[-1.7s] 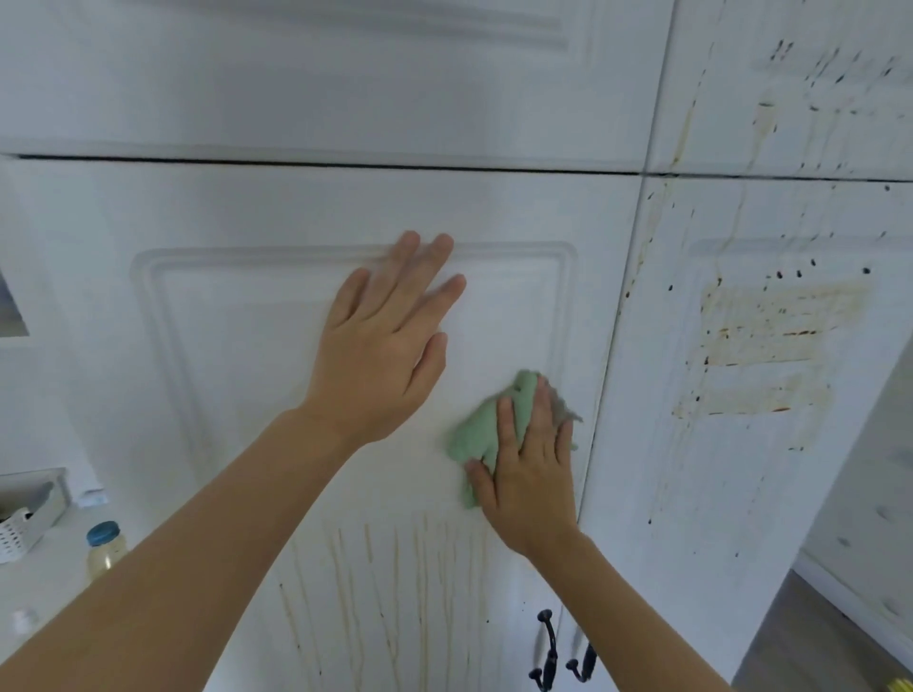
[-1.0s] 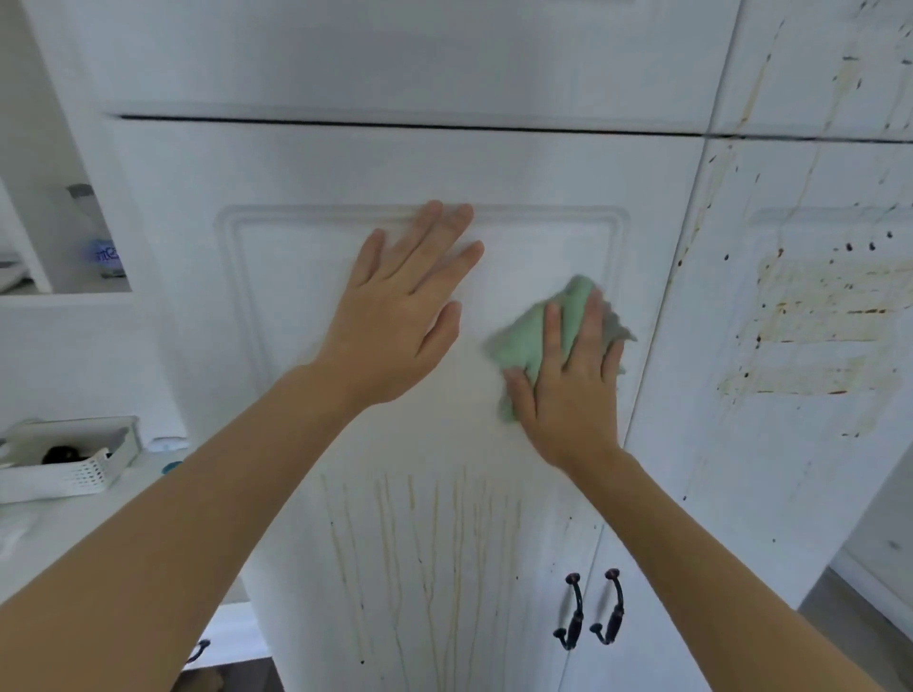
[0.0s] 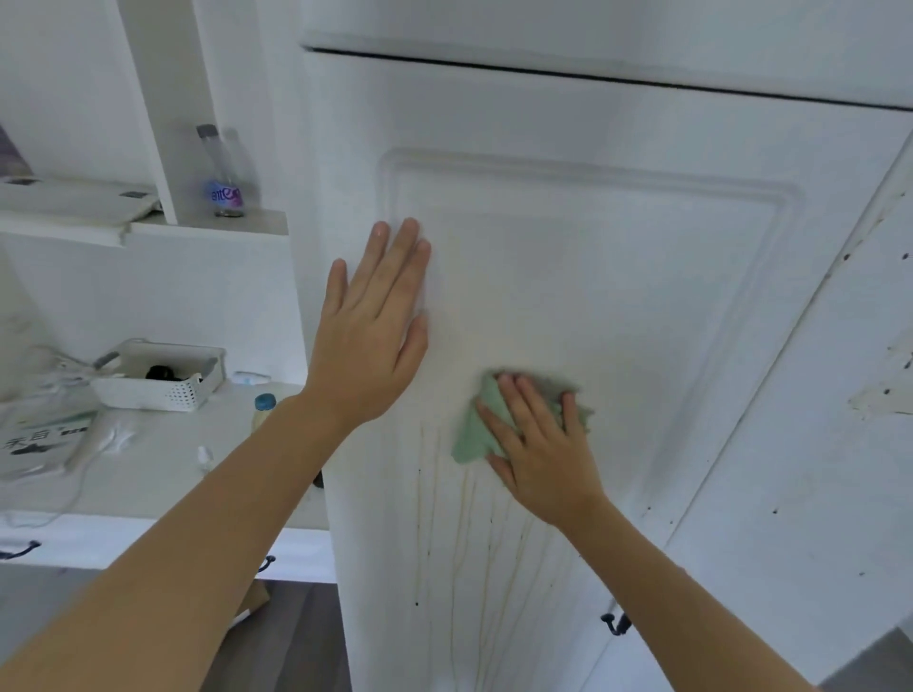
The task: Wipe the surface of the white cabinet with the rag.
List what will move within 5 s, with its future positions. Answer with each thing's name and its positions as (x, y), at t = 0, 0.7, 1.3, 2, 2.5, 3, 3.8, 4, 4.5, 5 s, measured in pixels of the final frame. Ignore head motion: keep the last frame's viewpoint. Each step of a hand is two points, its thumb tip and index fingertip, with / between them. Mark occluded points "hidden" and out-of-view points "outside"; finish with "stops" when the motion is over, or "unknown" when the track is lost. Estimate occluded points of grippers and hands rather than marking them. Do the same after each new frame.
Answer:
green cleaning rag: (516, 417) (466, 438) (436, 414) (428, 451) (491, 332) (606, 251) (661, 383) (637, 479) (756, 309) (853, 162)
left hand: (417, 309)/(419, 237) (361, 367)/(388, 291) (338, 368)/(375, 293) (322, 370)/(345, 281) (364, 340)/(400, 266) (468, 330)/(509, 262) (599, 355)/(636, 300) (599, 367)/(641, 313) (660, 292)/(706, 234) (750, 200)/(797, 119)
right hand: (484, 438)/(478, 388) (443, 465)/(425, 423) (415, 440)/(396, 392) (412, 477)/(383, 437) (449, 357)/(462, 298) (554, 278)/(578, 205) (621, 391)/(678, 350) (607, 482)/(647, 440) (718, 305)/(805, 274) (784, 175)/(902, 107)

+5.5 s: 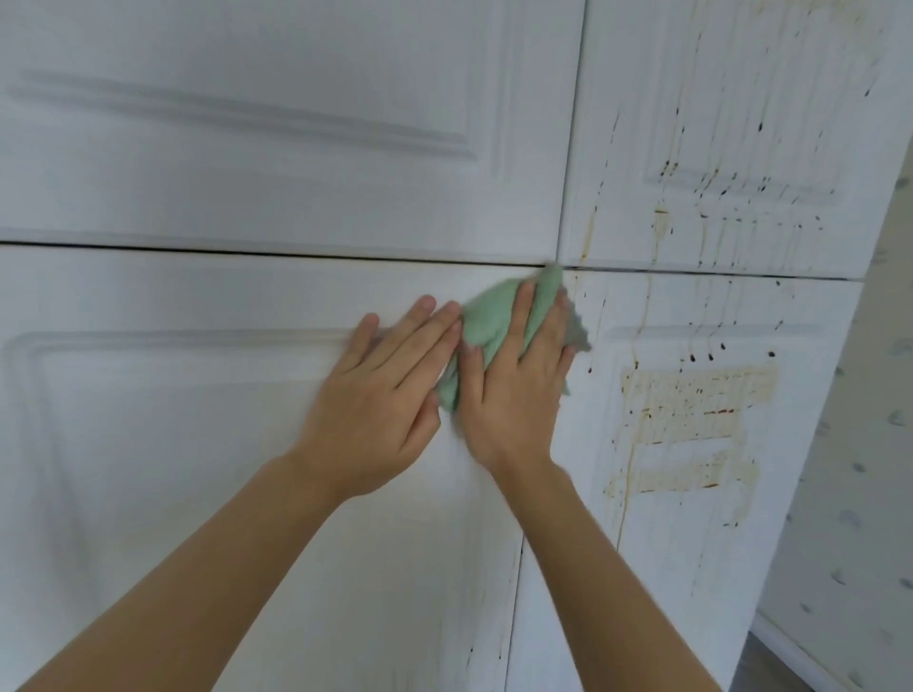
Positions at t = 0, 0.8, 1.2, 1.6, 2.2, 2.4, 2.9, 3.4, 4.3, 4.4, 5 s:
green cleaning rag: (514, 328) (504, 469) (491, 606) (488, 658) (487, 642) (472, 691) outside outside outside outside outside
left hand: (428, 383)/(450, 319) (411, 481)/(433, 417) (411, 502)/(436, 444) (421, 575)/(443, 511) (398, 603)/(426, 539) (398, 603)/(426, 539) (367, 652)/(394, 581) (385, 662)/(403, 667) outside outside (413, 642)/(420, 645)
right hand: (474, 334)/(537, 280) (468, 478)/(514, 427) (467, 608)/(500, 560) (461, 664)/(498, 610) (457, 649)/(502, 598) outside/(497, 649) outside/(451, 691) (453, 659)/(430, 677) (452, 660)/outside (443, 650)/(472, 685) (502, 654)/(457, 681)

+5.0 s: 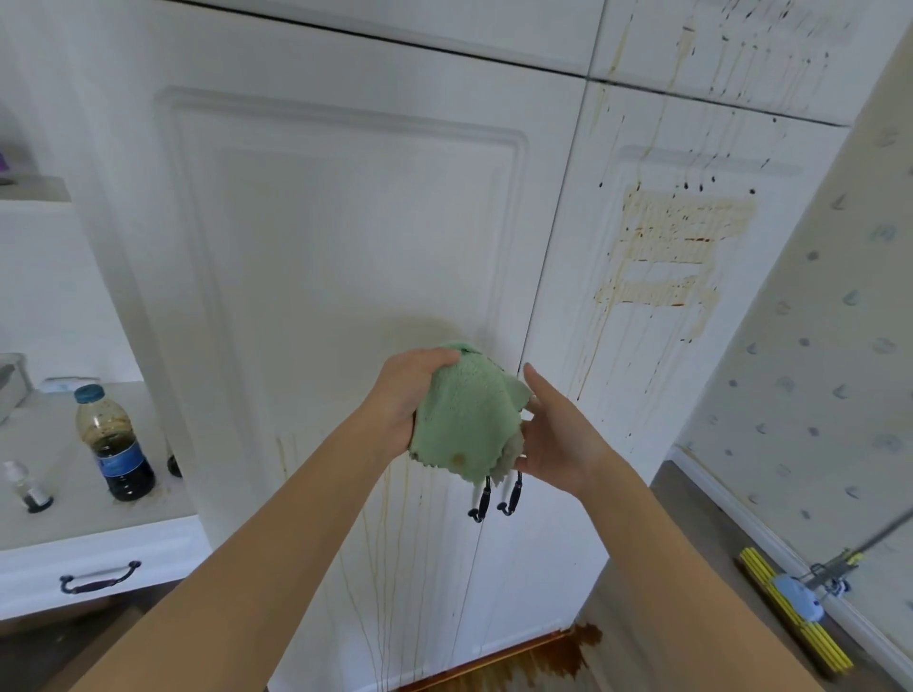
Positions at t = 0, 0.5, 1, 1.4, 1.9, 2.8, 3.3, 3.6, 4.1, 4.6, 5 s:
green cleaning rag: (469, 414) (464, 399) (448, 393) (417, 360) (428, 313) (371, 379) (328, 433) (292, 417) (306, 463) (311, 514) (373, 413)
left hand: (459, 354)/(462, 360) (423, 358)/(430, 333) (417, 358)/(400, 362) (387, 340)/(373, 339) (338, 342)/(343, 334) (265, 451)/(240, 410) (254, 473)/(235, 439) (260, 486)/(234, 442) (261, 488)/(237, 442) (261, 490)/(236, 445) (332, 467)/(316, 427)
right hand: (517, 369)/(481, 394) (511, 362)/(503, 347) (469, 349)/(474, 342) (444, 320)/(450, 315) (391, 326)/(418, 291) (335, 398)/(333, 356) (298, 456)/(295, 411) (261, 438)/(255, 395) (282, 481)/(275, 445) (292, 532)/(279, 504) (346, 431)/(353, 388)

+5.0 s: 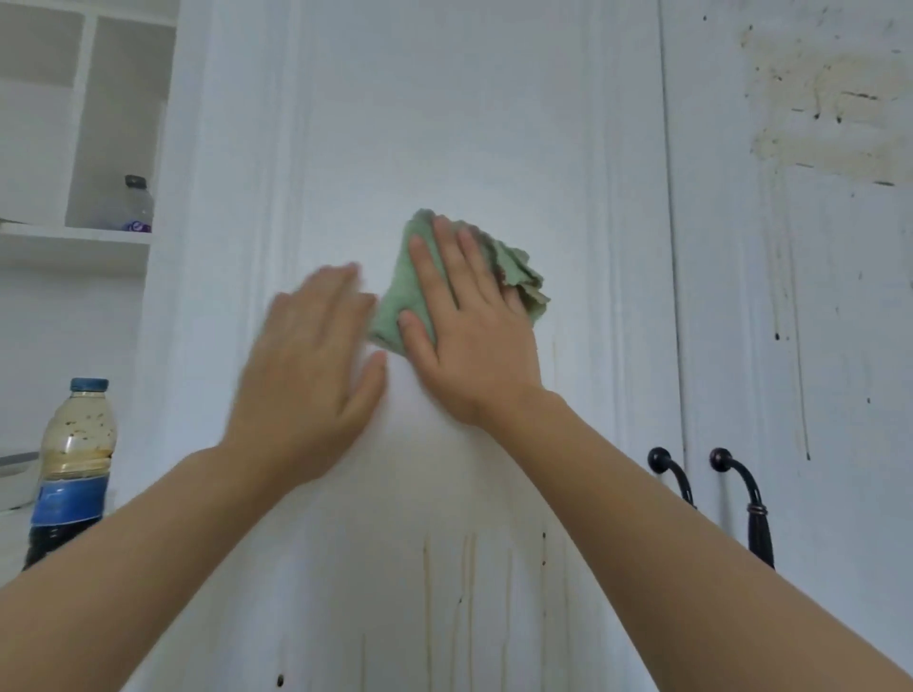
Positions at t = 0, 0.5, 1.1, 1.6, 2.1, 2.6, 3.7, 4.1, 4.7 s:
green cleaning rag: (454, 282) (589, 335) (586, 415) (603, 561) (656, 567) (589, 507) (409, 687) (402, 389) (338, 404)
left hand: (380, 347)/(363, 298) (488, 373)/(476, 308) (505, 397)/(491, 311) (499, 409)/(493, 319) (509, 424)/(493, 325) (505, 421)/(488, 327) (235, 552)/(211, 464) outside/(198, 491) outside/(194, 494)
right hand: (410, 305)/(426, 232) (545, 340)/(576, 275) (546, 427)/(583, 362) (565, 550)/(639, 510) (610, 550)/(686, 518) (542, 513)/(600, 451) outside/(353, 642) (344, 415)/(372, 338) (278, 440)/(303, 360)

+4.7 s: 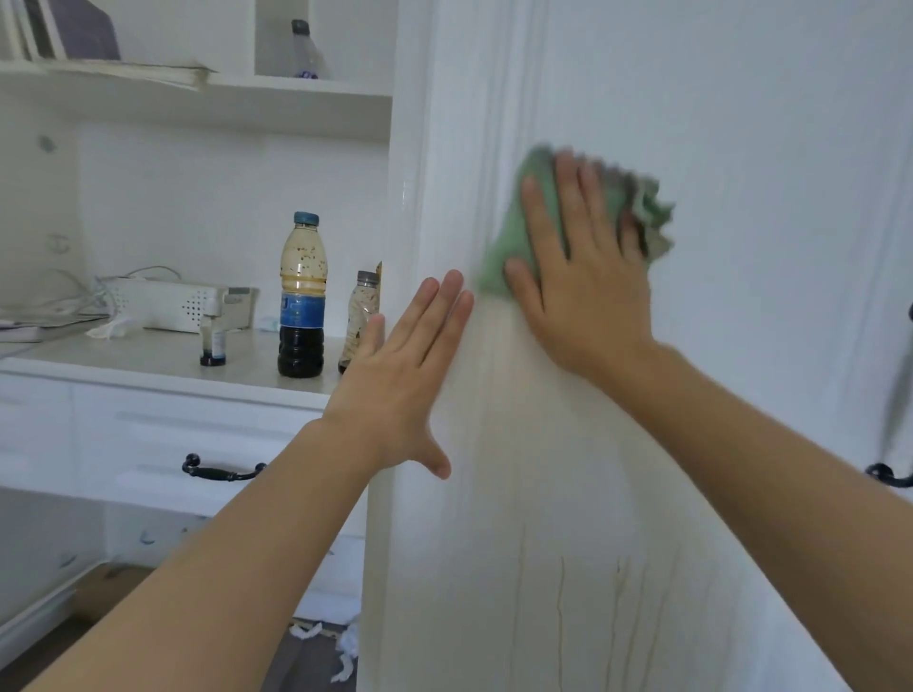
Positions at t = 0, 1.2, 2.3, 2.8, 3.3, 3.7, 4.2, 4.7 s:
green cleaning rag: (571, 223) (515, 482) (738, 397) (792, 450) (852, 575) (834, 560) (777, 574) (801, 511)
left hand: (458, 473)/(455, 287) (461, 466)/(447, 290) (606, 470)/(585, 330) (726, 464)/(683, 332) (734, 454)/(715, 340) (741, 457)/(722, 340) (744, 455)/(722, 338) (715, 468)/(699, 366)
right hand: (514, 252)/(537, 178) (475, 514)/(469, 447) (683, 408)/(723, 350) (739, 454)/(800, 400) (792, 561)/(886, 529) (778, 545)/(870, 519) (726, 563)/(789, 526) (738, 508)/(801, 457)

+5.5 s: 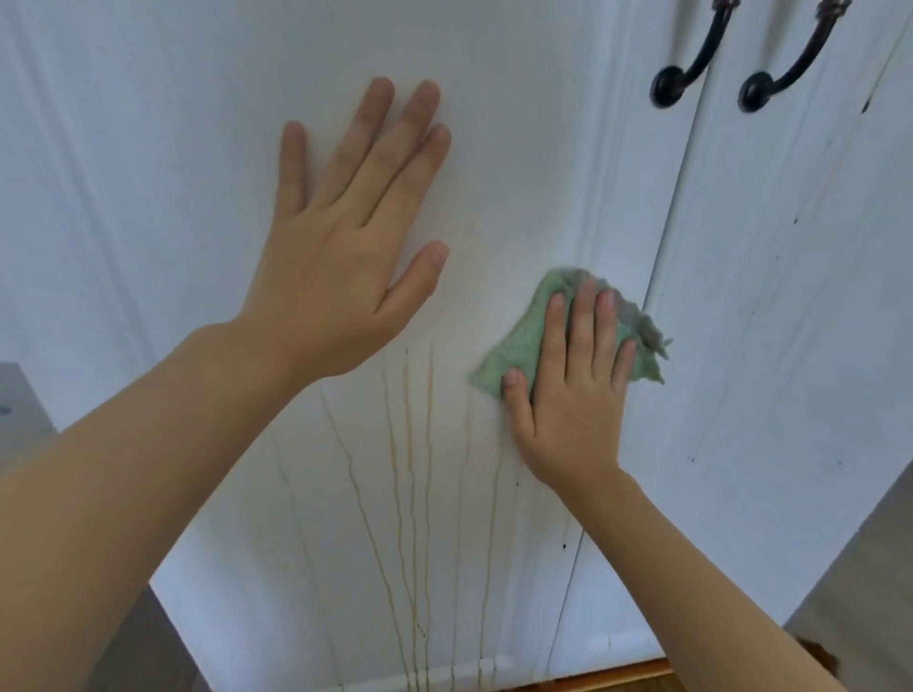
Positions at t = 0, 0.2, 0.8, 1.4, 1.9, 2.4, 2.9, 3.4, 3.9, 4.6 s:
green cleaning rag: (573, 337) (546, 497) (572, 219) (461, 124) (395, 445) (330, 517) (310, 357) (344, 611) outside (443, 680)
left hand: (439, 232)/(433, 122) (377, 387)/(360, 291) (322, 424)/(287, 319) (242, 361)/(230, 262) (232, 416)/(214, 323) (177, 459)/(156, 373) (193, 468)/(160, 385) (277, 618)/(266, 560) (291, 602)/(262, 571) (297, 601)/(265, 573)
right hand: (516, 351)/(565, 281) (501, 515)/(530, 458) (502, 243)/(567, 157) (394, 159)/(449, 34) (361, 478)/(335, 413) (301, 549)/(265, 503) (248, 391)/(267, 313) (318, 637)/(294, 602) outside (481, 683)/outside

